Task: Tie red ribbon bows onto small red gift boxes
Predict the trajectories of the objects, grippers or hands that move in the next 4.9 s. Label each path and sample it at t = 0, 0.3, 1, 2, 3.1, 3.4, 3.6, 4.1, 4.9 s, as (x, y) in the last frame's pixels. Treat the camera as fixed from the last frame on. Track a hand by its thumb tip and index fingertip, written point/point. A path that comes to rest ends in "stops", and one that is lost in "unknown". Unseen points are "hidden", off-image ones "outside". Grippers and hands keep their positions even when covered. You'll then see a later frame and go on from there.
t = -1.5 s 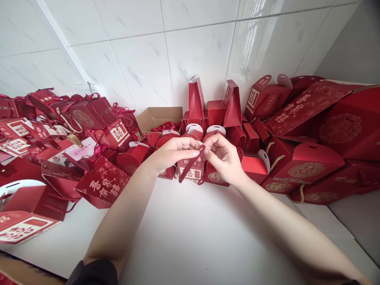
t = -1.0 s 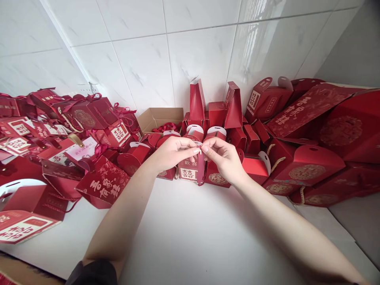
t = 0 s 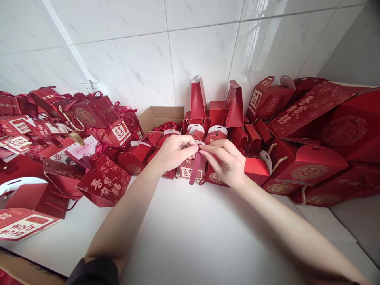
dark red handle strap: (195, 167) (200, 149) (200, 156) (203, 162) (203, 166) (207, 164) (204, 161) (196, 155) (196, 198)
left hand: (199, 148)/(195, 156) (205, 150)/(200, 157) (198, 149)/(194, 156) (199, 148)/(202, 147) (195, 148)/(197, 147) (186, 163)/(188, 165) (187, 181)/(188, 184) (196, 145)/(196, 153) (196, 146)/(195, 149)
right hand: (204, 153)/(199, 148) (206, 147)/(205, 149) (205, 150)/(202, 149) (206, 150)/(205, 150) (203, 150)/(206, 143) (209, 147)/(208, 137) (207, 146)/(204, 144) (201, 149)/(205, 144) (196, 191)/(197, 192)

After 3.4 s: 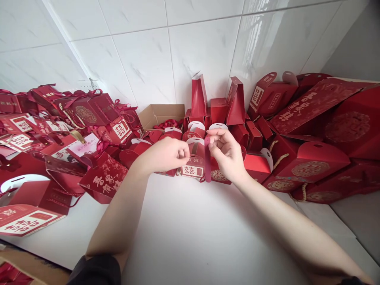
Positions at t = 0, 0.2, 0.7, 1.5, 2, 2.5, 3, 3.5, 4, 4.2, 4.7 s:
dark red handle strap: (208, 161) (205, 159) (200, 152) (198, 195) (199, 199) (196, 204) (192, 204) (192, 200) (209, 192) (217, 200) (217, 200)
red floral tapered gift box: (198, 97) (198, 97) (198, 97) (198, 97) (198, 97) (198, 97) (198, 97) (196, 92) (170, 103) (170, 161) (173, 181)
left hand: (186, 160)/(189, 162) (188, 178)/(189, 181) (197, 142)/(197, 151) (197, 143)/(196, 147) (154, 140)/(152, 139) (163, 152)/(163, 145) (182, 122)/(179, 121) (198, 88)/(191, 94) (160, 98)/(157, 98) (162, 150)/(161, 149) (159, 179)/(152, 165)
right hand: (209, 144)/(208, 135) (208, 144)/(205, 142) (202, 146)/(206, 142) (197, 188)/(197, 189) (204, 193)/(197, 195) (202, 199)/(196, 202) (199, 201)/(193, 203) (200, 202)/(192, 201) (213, 192)/(211, 193) (216, 177)/(212, 184) (201, 189)/(201, 188)

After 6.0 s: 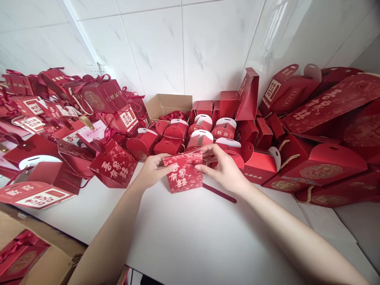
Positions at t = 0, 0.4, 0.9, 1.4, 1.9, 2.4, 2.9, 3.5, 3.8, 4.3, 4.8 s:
dark red handle strap: (219, 193) (219, 193) (219, 193) (219, 193) (219, 193) (219, 193) (219, 193) (219, 193) (219, 193) (208, 193) (204, 206)
red floral tapered gift box: (184, 172) (185, 176) (192, 167) (189, 165) (192, 169) (181, 176) (183, 175) (184, 177) (176, 176) (176, 183) (182, 197)
left hand: (178, 165)/(178, 162) (180, 173)/(179, 146) (187, 197)/(189, 184) unknown
right hand: (198, 166)/(201, 154) (199, 164)/(203, 166) (213, 156)/(210, 162) (223, 160)/(212, 159) (220, 157)/(212, 163) (197, 165)/(199, 170) (201, 165)/(194, 155) (204, 168)/(189, 162) (207, 175)/(205, 174) (214, 192)/(215, 193) (200, 187)/(182, 176)

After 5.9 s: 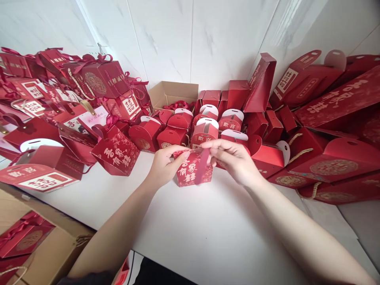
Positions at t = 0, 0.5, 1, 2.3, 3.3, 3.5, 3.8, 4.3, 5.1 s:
dark red handle strap: (202, 165) (218, 138) (214, 143) (176, 137) (179, 138) (185, 141) (192, 144) stops
red floral tapered gift box: (194, 168) (196, 169) (199, 170) (181, 164) (181, 164) (187, 166) (191, 170) stops
left hand: (190, 155)/(193, 153) (190, 151)/(190, 157) (194, 157)/(199, 156) (177, 145)/(174, 151) (177, 146)/(176, 150) (183, 149)/(183, 152) (191, 155)/(192, 158) stops
right hand: (210, 152)/(201, 147) (212, 150)/(214, 155) (208, 151)/(212, 155) unknown

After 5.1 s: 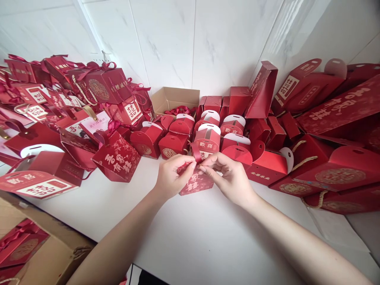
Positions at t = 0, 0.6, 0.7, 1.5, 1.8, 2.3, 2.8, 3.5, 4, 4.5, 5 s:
dark red handle strap: (196, 152) (193, 152) (193, 152) (195, 153) (197, 154) (191, 151) (197, 167) stops
red floral tapered gift box: (196, 180) (196, 181) (196, 181) (196, 181) (198, 182) (197, 181) (198, 192) stops
left hand: (194, 164)/(196, 167) (194, 165)/(195, 167) (194, 166)/(194, 167) (194, 166)/(194, 169) (195, 169)/(197, 170) (198, 168)/(199, 166) (198, 183)/(195, 178) (198, 184)/(195, 179) (199, 183)/(195, 178) (198, 182)/(188, 171) (197, 182)/(190, 175)
right hand: (202, 168)/(204, 168) (203, 169)/(202, 166) (202, 169)/(202, 167) (203, 170)/(205, 170) (205, 167)/(205, 167) (206, 166)/(207, 165) (212, 161)/(208, 148) (204, 171)/(204, 176) (203, 173)/(202, 177) (203, 173)/(203, 177) (204, 172)/(199, 174)

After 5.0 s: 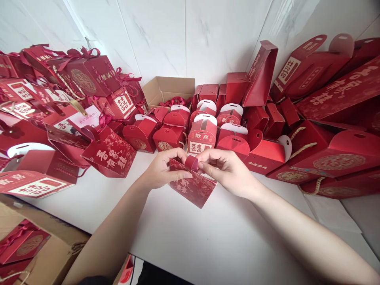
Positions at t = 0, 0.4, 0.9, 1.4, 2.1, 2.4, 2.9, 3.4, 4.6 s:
left hand: (192, 175)/(185, 168) (193, 175)/(188, 169) (193, 175)/(190, 169) (191, 176)/(188, 169) (193, 175)/(186, 168) (193, 175)/(187, 168) (193, 176)/(187, 169) (193, 175)/(187, 168) (193, 166)/(186, 160)
right hand: (198, 165)/(192, 168) (194, 172)/(193, 170) (194, 168)/(196, 167) (195, 170)/(194, 171) (194, 169)/(196, 172) (195, 168)/(197, 171) (194, 168)/(195, 172) (195, 168)/(195, 172) (202, 166)/(205, 169)

